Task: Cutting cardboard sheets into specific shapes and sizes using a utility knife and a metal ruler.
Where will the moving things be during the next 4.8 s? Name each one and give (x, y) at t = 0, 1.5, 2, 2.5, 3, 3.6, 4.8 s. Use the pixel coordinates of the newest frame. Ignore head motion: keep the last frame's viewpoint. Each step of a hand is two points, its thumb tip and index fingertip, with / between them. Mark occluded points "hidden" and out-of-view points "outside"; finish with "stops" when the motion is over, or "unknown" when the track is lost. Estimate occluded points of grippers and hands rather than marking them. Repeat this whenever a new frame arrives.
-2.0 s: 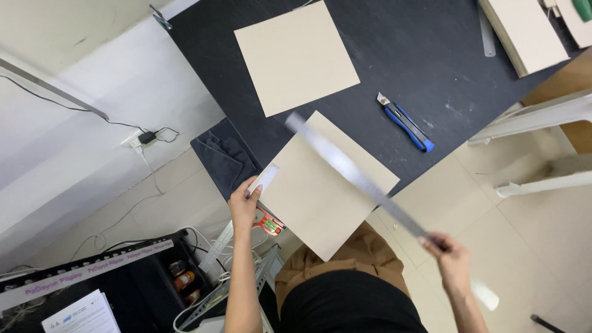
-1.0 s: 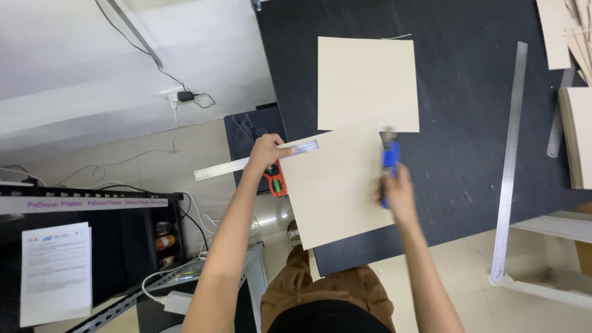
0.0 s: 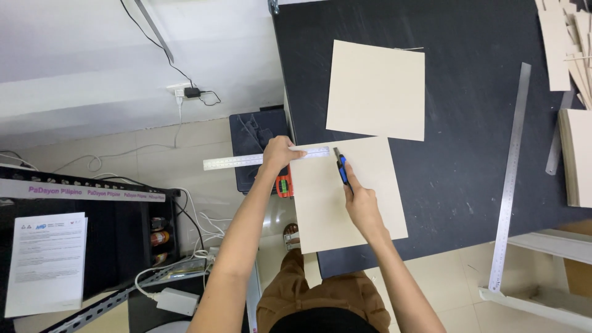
blue utility knife: (342, 169) (368, 208) (354, 248) (420, 229) (394, 148) (398, 164) (344, 193)
orange combination square: (275, 166) (290, 237) (288, 237) (318, 256) (261, 219) (278, 184) (278, 182)
beige cardboard sheet: (348, 194) (350, 188) (348, 188) (364, 187) (384, 205) (347, 206) (352, 205)
left hand: (304, 155)/(294, 148) (320, 222)/(299, 200) (318, 219)/(298, 210) (340, 235)/(321, 221) (278, 198)/(270, 189) (306, 172)/(294, 161) (306, 170)/(295, 161)
right hand: (347, 187)/(345, 163) (364, 227)/(374, 203) (359, 273)/(356, 241) (394, 228)/(408, 230) (397, 163)/(395, 148) (389, 177)/(396, 177) (348, 214)/(348, 190)

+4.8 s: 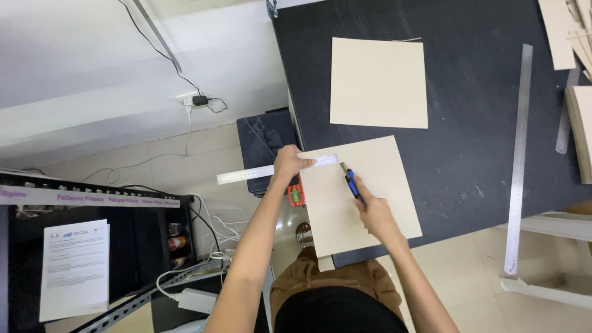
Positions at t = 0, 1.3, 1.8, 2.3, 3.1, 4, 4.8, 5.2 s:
long steel ruler: (520, 157) (520, 157) (520, 157) (547, 132) (511, 136) (497, 136) (506, 139) (508, 137)
blue utility knife: (352, 183) (362, 244) (495, 202) (543, 218) (506, 215) (510, 200) (507, 196) (506, 197)
orange combination square: (287, 178) (299, 243) (301, 255) (381, 217) (392, 170) (387, 163) stops
beige cardboard sheet: (361, 196) (356, 187) (360, 198) (431, 166) (478, 143) stops
left hand: (313, 165)/(302, 157) (330, 229)/(308, 210) (332, 234)/(316, 216) (410, 196)/(392, 187) (415, 153)/(408, 134) (477, 170)/(471, 117) (479, 171)/(480, 115) (482, 170)/(482, 116)
right hand: (357, 203)/(356, 181) (369, 284)/(367, 244) (471, 216)/(493, 226) (514, 220)/(527, 224) (502, 230)/(500, 227) (509, 222)/(520, 198) (515, 223)/(515, 197) (512, 224)/(514, 197)

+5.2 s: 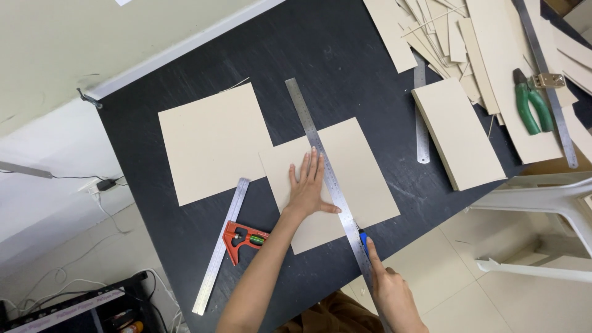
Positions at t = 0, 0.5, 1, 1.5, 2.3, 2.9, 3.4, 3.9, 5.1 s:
blue utility knife: (364, 240) (364, 241) (362, 240) (362, 240) (362, 240) (361, 240) (361, 240) (365, 239) (335, 180)
right hand: (374, 272)/(372, 239) (381, 277)/(370, 241) (369, 271)/(370, 239) (371, 272)/(370, 239) (370, 271)/(369, 240) (374, 276)/(368, 241) (375, 275)/(368, 241) (375, 269)/(371, 238) (344, 207)/(337, 181)

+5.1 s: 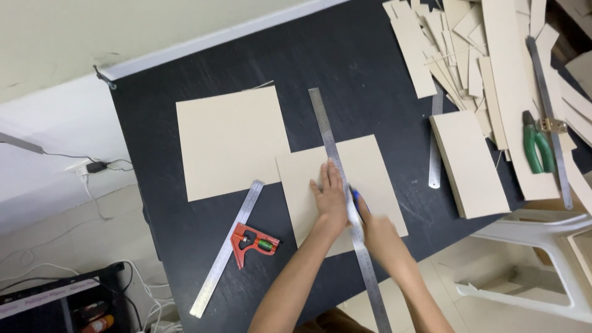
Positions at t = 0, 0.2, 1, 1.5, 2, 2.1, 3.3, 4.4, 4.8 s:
long steel ruler: (350, 205) (350, 205) (350, 209) (351, 213) (343, 219) (343, 214) (344, 218) (353, 210) (355, 209)
blue utility knife: (356, 199) (382, 271) (365, 228) (399, 187) (399, 238) (375, 284) (373, 266) (375, 261) (377, 262)
beige cardboard sheet: (340, 196) (340, 196) (340, 196) (340, 196) (319, 206) (321, 206) (344, 204) stops
beige cardboard strip: hidden hidden hidden (373, 194) (404, 182) stops
left hand: (349, 229)/(337, 173) (348, 228)/(338, 174) (350, 233)/(338, 174) (353, 231)/(343, 174) (337, 237)/(328, 185) (336, 234)/(315, 189) (343, 246)/(338, 192) (354, 240)/(358, 190) (356, 239)/(359, 189)
right hand: (363, 226)/(357, 199) (394, 291)/(384, 264) (375, 254)/(367, 223) (378, 215)/(406, 209) (384, 262)/(400, 265) (358, 319)/(377, 305) (376, 296)/(381, 265) (388, 298)/(378, 261) (388, 298)/(380, 260)

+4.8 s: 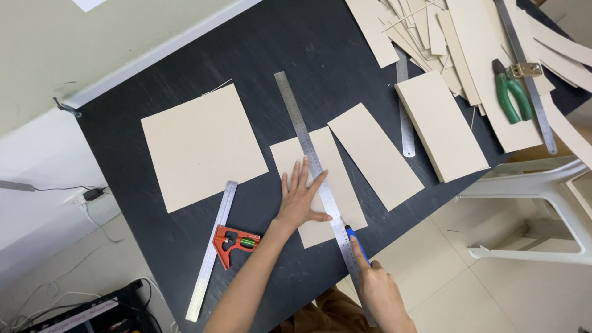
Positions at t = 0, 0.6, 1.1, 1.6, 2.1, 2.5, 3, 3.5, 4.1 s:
blue utility knife: (353, 240) (352, 239) (353, 238) (353, 205) (310, 144) (359, 262) (311, 147) (356, 241) (319, 165)
left hand: (331, 221)/(325, 171) (331, 221)/(325, 170) (331, 220)/(325, 169) (331, 221)/(314, 166) (324, 221)/(310, 166) (325, 221)/(311, 168) (318, 206)/(312, 165) (329, 223)/(314, 167) (325, 213)/(316, 162)
right hand: (368, 273)/(355, 237) (369, 273)/(355, 237) (371, 273)/(354, 236) (358, 216)/(345, 192) (316, 163)/(310, 143) (369, 277)/(359, 255) (317, 162)/(312, 142) (369, 251)/(351, 222) (332, 186)/(322, 162)

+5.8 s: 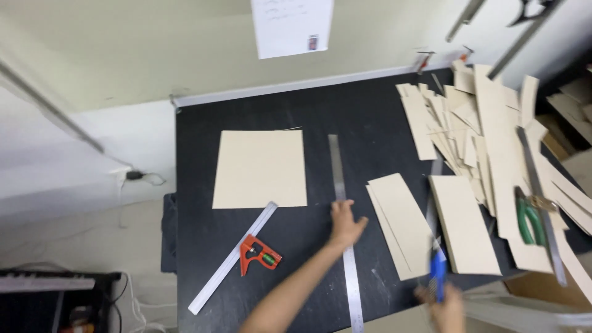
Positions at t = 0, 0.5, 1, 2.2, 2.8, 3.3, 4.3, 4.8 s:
long steel ruler: (345, 229) (354, 221) (376, 218) (328, 229) (332, 230) stops
blue utility knife: (438, 270) (424, 293) (410, 316) (356, 283) stops
beige cardboard sheet: (261, 168) (265, 159) (324, 217) (328, 224) stops
left hand: (365, 218)/(353, 201) (231, 173)/(225, 171) (292, 242)/(285, 234) (331, 262)/(322, 206) (336, 260)/(325, 204) (336, 259)/(337, 208) stops

